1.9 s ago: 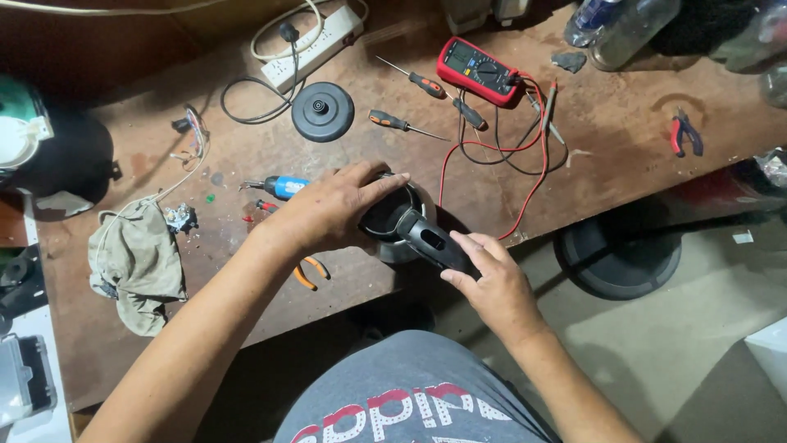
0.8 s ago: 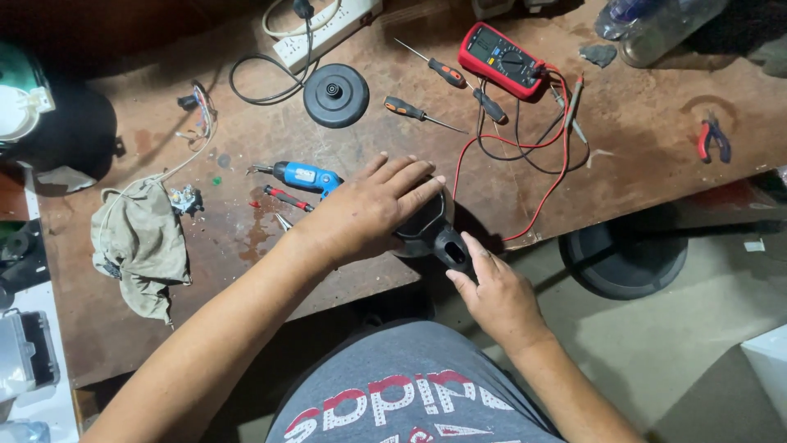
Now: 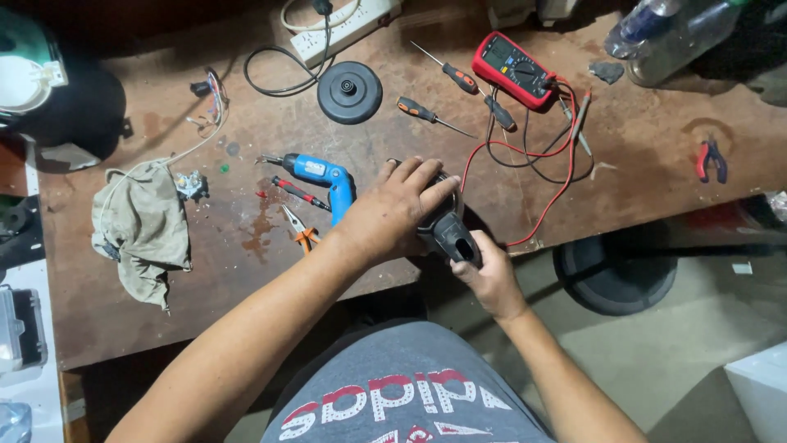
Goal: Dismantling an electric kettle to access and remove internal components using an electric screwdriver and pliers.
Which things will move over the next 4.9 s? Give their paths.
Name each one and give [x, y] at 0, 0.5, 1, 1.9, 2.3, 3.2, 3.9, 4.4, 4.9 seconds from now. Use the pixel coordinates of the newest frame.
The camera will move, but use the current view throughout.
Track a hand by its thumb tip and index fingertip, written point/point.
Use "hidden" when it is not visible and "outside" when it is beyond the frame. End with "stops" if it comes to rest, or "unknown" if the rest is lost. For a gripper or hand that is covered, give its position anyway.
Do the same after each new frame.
stainless steel kettle body: [428, 219] [429, 212] [406, 210] [391, 208] [391, 208] [399, 211] [406, 216] [403, 210] [403, 196]
black kettle lid with attached handle cover: [433, 207] [436, 195] [436, 182] [429, 181] [429, 181] [463, 167] [465, 175] [457, 171] [450, 155]
curved black inner kettle handle: [465, 251] [464, 240] [468, 239] [432, 252] [432, 252] [445, 243] [457, 254] [454, 250] [455, 232]
left hand: [421, 250]/[459, 177] [429, 257]/[451, 157] [289, 367]/[281, 348] [188, 280]/[175, 260] [187, 274]/[180, 255] stops
right hand: [444, 263]/[454, 248] [491, 217]/[461, 224] [450, 253]/[475, 232] [407, 177]/[444, 133] [398, 163]/[434, 129] [452, 239]/[466, 213] [457, 253]/[472, 226] [447, 245]/[460, 225] [442, 232]/[457, 214]

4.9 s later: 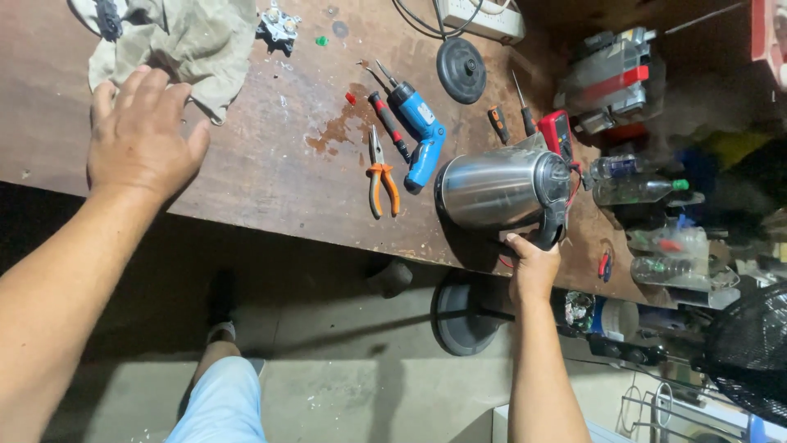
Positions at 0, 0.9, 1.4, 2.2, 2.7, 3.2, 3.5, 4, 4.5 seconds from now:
stainless steel kettle body: [494, 190] [496, 183] [496, 183] [496, 183] [496, 183] [496, 183] [496, 183] [473, 196] [495, 189]
black kettle lid with attached handle cover: [555, 180] [556, 176] [562, 175] [593, 206] [580, 211] [543, 246] [523, 215] [489, 214] [512, 190]
curved black inner kettle handle: [536, 240] [525, 239] [525, 239] [525, 239] [525, 239] [522, 244] [520, 247] [517, 252] [533, 236]
left hand: [205, 123]/[187, 91] [203, 128]/[184, 93] [203, 129]/[184, 94] [200, 125]/[180, 92] [192, 126]/[174, 92] [167, 142]/[144, 101] [185, 117]/[165, 84] [282, 103]/[267, 72] [518, 226]/[542, 151]
right hand: [509, 235]/[527, 227] [555, 224]/[560, 169] [547, 224]/[573, 169] [536, 229]/[604, 219] [526, 238]/[588, 232] [520, 254]/[553, 241] [518, 238]/[557, 215] [507, 252]/[518, 241] [505, 244]/[518, 227]

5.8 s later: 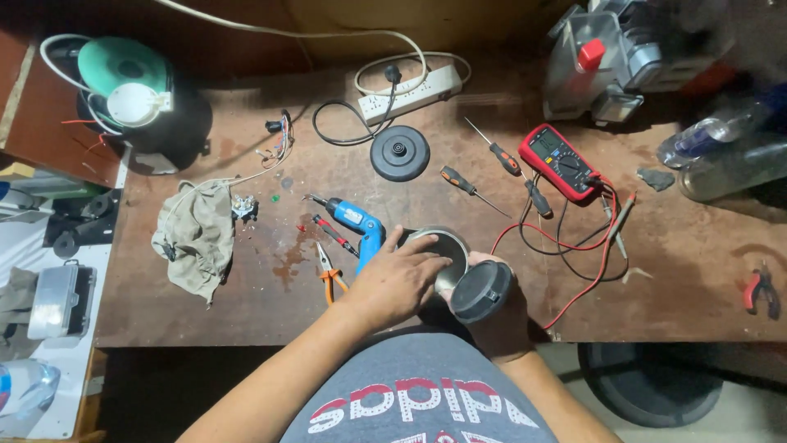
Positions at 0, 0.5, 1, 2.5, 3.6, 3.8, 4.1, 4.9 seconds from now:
stainless steel kettle body: [433, 261] [426, 271] [396, 230] [326, 267] [177, 280] [185, 280] [177, 274] [191, 264]
black kettle lid with attached handle cover: [481, 292] [496, 272] [331, 141] [380, 154] [370, 170] stops
curved black inner kettle handle: hidden hidden [409, 157] [368, 267] [212, 262] stops
blue electric screwdriver: [357, 219] [357, 219] [357, 219] [357, 219] [363, 225] [374, 223] [369, 222] [264, 248]
left hand: [435, 280]/[444, 263] [429, 312]/[412, 297] [352, 179]/[348, 208] [332, 292]/[289, 296] [172, 288]/[150, 311] [187, 297]/[159, 312] [174, 293]/[150, 286] [190, 283]/[177, 250]
right hand: [438, 290]/[458, 263] [444, 278]/[466, 254] [444, 232]/[452, 211] [380, 126]/[370, 131] [373, 250]/[409, 233] [387, 249]/[414, 242] [377, 243]/[405, 245] [285, 269]/[291, 258]

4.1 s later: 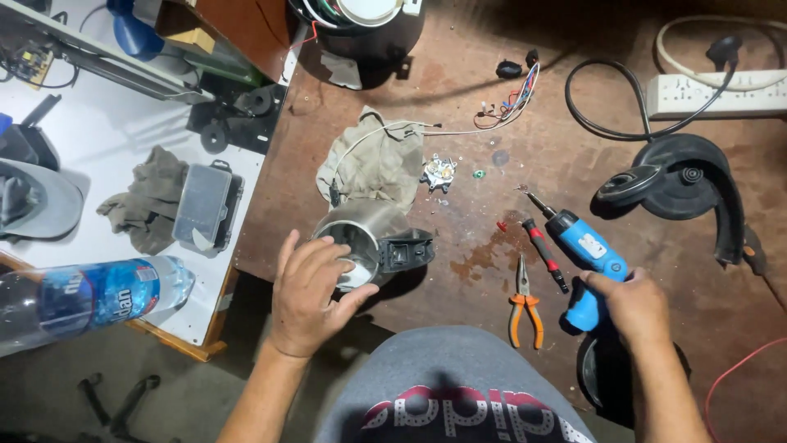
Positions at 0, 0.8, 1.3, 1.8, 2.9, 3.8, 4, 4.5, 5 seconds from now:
stainless steel kettle body: [359, 241] [371, 230] [363, 226] [362, 261] [374, 236] [375, 232] stops
curved black inner kettle handle: [407, 251] [405, 252] [421, 236] [402, 256] [406, 255] stops
blue electric screwdriver: [593, 250] [505, 272] [542, 261] [578, 271] [505, 267] [509, 256] [510, 257] [507, 256] [525, 256]
left hand: [379, 288]/[351, 269] [391, 275]/[385, 228] [432, 251]/[432, 239] [451, 185]/[448, 178] [392, 273]/[386, 227] [396, 276]/[389, 230] [396, 273]/[390, 230] [397, 273]/[390, 230] [399, 283]/[399, 233]
right hand: [584, 274]/[611, 285] [514, 304]/[507, 279] [560, 297]/[538, 271] [594, 307]/[584, 284] [514, 307]/[517, 271] [522, 296]/[523, 265] [522, 296]/[524, 266] [520, 293]/[517, 267] [538, 291]/[529, 270]

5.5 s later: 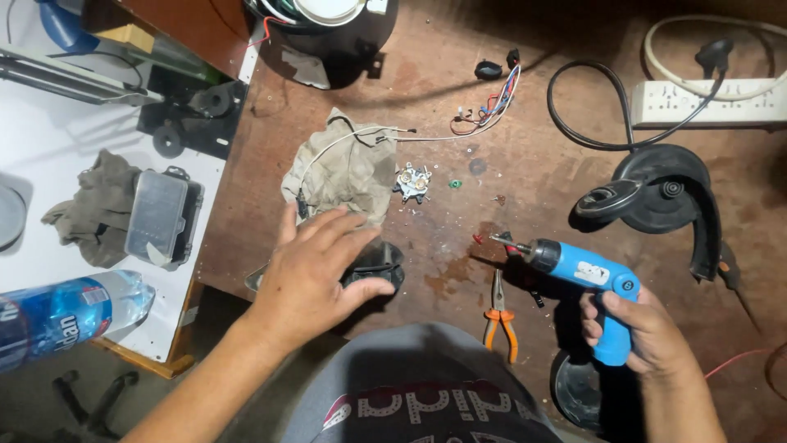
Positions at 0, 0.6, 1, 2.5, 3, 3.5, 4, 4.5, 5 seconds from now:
stainless steel kettle body: [322, 261] [316, 258] [324, 253] [309, 252] [315, 250] [320, 248] stops
curved black inner kettle handle: [379, 265] [378, 277] [380, 271] [314, 288] [318, 290] [325, 290] stops
blue electric screwdriver: [590, 271] [578, 268] [562, 281] [457, 284] [468, 274] [468, 279] stops
left hand: [390, 293]/[378, 232] [426, 208]/[442, 207] [349, 295]/[356, 283] [290, 287]/[284, 274] [296, 287]/[288, 275] [308, 295]/[294, 274] stops
right hand: [603, 297]/[595, 296] [586, 293]/[587, 280] [575, 313]/[574, 292] [467, 318]/[484, 284] [477, 300]/[492, 276] [476, 314]/[502, 271] [476, 319]/[503, 275] stops

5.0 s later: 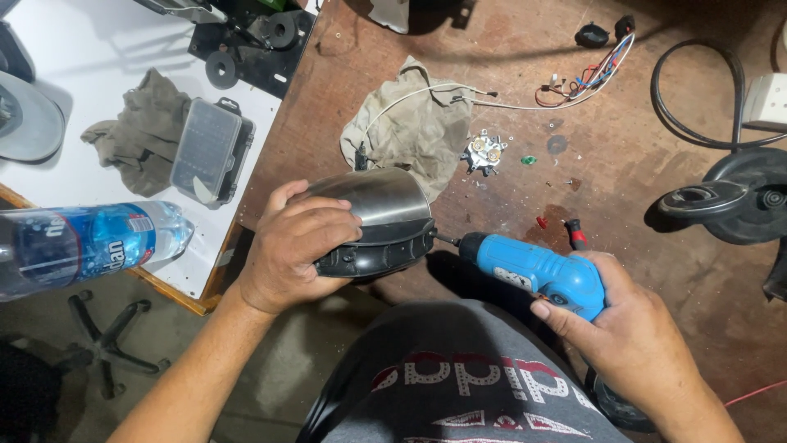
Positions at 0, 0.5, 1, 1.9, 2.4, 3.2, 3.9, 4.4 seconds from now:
black kettle lid with attached handle cover: [701, 201] [701, 201] [701, 201] [701, 201] [701, 201] [701, 201] [663, 187] [624, 243]
curved black inner kettle handle: [378, 253] [385, 251] [390, 242] [532, 244] [564, 254] [572, 286] [595, 279] [725, 345]
blue electric screwdriver: [536, 269] [571, 271] [638, 256] [634, 246] stops
left hand: [368, 253]/[356, 238] [373, 251]/[362, 233] [365, 252]/[356, 217] [537, 273]/[536, 221] [572, 248]/[550, 232] [564, 260]/[532, 263] [583, 291]/[551, 249] [726, 320]/[695, 281]
right hand: [542, 310]/[570, 266] [582, 308]/[591, 277] [646, 276]/[644, 262] [574, 260]/[556, 257] [611, 279]/[589, 269] [607, 304]/[596, 295] [779, 208]/outside [752, 313]/[735, 283]

